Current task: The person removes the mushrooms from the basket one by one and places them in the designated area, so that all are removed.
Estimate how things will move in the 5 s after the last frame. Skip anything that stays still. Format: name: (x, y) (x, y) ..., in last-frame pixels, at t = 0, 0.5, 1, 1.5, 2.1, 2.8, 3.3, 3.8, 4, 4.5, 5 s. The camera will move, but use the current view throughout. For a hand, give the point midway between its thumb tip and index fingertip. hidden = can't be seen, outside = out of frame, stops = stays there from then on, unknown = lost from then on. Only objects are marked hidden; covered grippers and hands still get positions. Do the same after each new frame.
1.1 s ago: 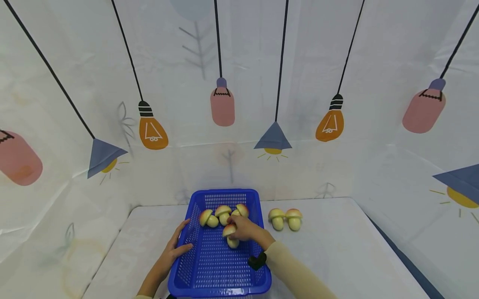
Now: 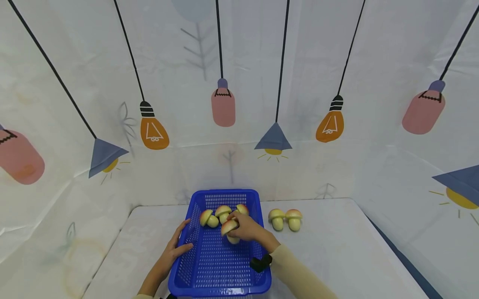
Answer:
yellow-and-red toy mushroom: (231, 231) (231, 229) (231, 228) (235, 224) (240, 219) (249, 214) (255, 212) (261, 213) (264, 212) (268, 212) (272, 215)
right hand: (228, 231) (228, 229) (229, 227) (232, 222) (239, 217) (248, 212) (255, 210) (262, 211) (264, 210) (269, 210) (273, 213)

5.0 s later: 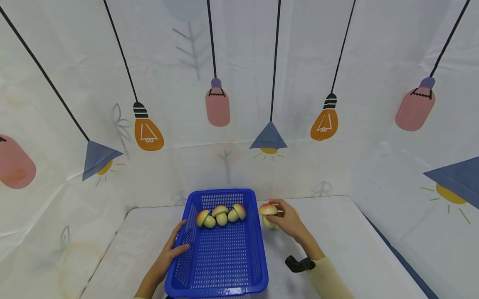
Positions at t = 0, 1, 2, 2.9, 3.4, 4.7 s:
yellow-and-red toy mushroom: (268, 213) (276, 219) (290, 216) (298, 215) (301, 216) (311, 213)
right hand: (269, 212) (279, 218) (292, 215) (300, 214) (304, 215) (314, 211)

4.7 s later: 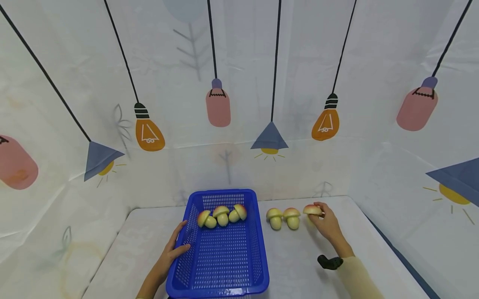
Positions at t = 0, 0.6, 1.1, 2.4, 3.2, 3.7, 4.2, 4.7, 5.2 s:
right hand: (315, 212) (316, 216) (315, 216) (313, 213) (315, 213) (319, 206) (306, 195) (287, 189) (267, 189)

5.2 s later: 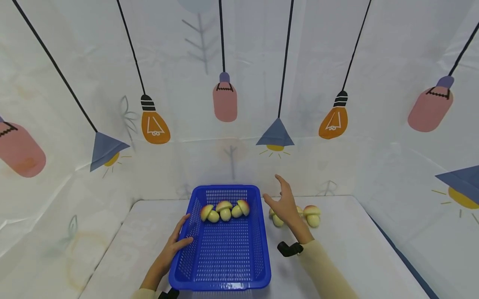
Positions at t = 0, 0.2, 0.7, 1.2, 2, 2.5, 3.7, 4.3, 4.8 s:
yellow-and-red toy mushroom: (240, 208) (240, 208) (240, 208) (240, 208) (240, 208) (237, 213) (234, 220) stops
right hand: (271, 186) (262, 187) (249, 190) (240, 194) (234, 196) (230, 203) (234, 215) (230, 220) (231, 219)

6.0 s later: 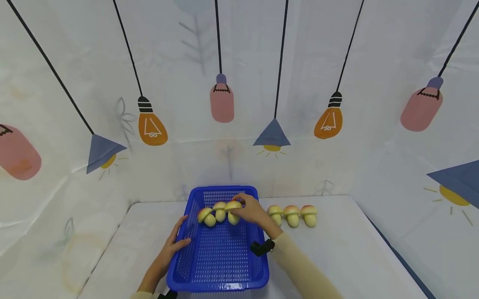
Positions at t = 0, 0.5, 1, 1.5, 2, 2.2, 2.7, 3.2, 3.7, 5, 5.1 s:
yellow-and-red toy mushroom: (234, 212) (240, 207) (248, 205) (256, 204) (266, 204) (269, 204) (281, 204) (292, 204) (299, 204) (315, 205) (316, 205)
right hand: (231, 208) (238, 203) (246, 201) (255, 200) (265, 200) (269, 200) (280, 200) (292, 200) (300, 200) (316, 203) (317, 203)

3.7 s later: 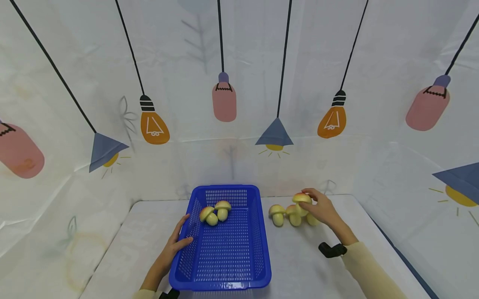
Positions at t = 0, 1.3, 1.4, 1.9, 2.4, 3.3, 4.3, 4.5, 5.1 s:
yellow-and-red toy mushroom: (302, 203) (317, 205) (319, 205) (324, 206) (329, 209) (332, 216) stops
right hand: (303, 200) (319, 202) (320, 203) (326, 204) (331, 207) (335, 213) stops

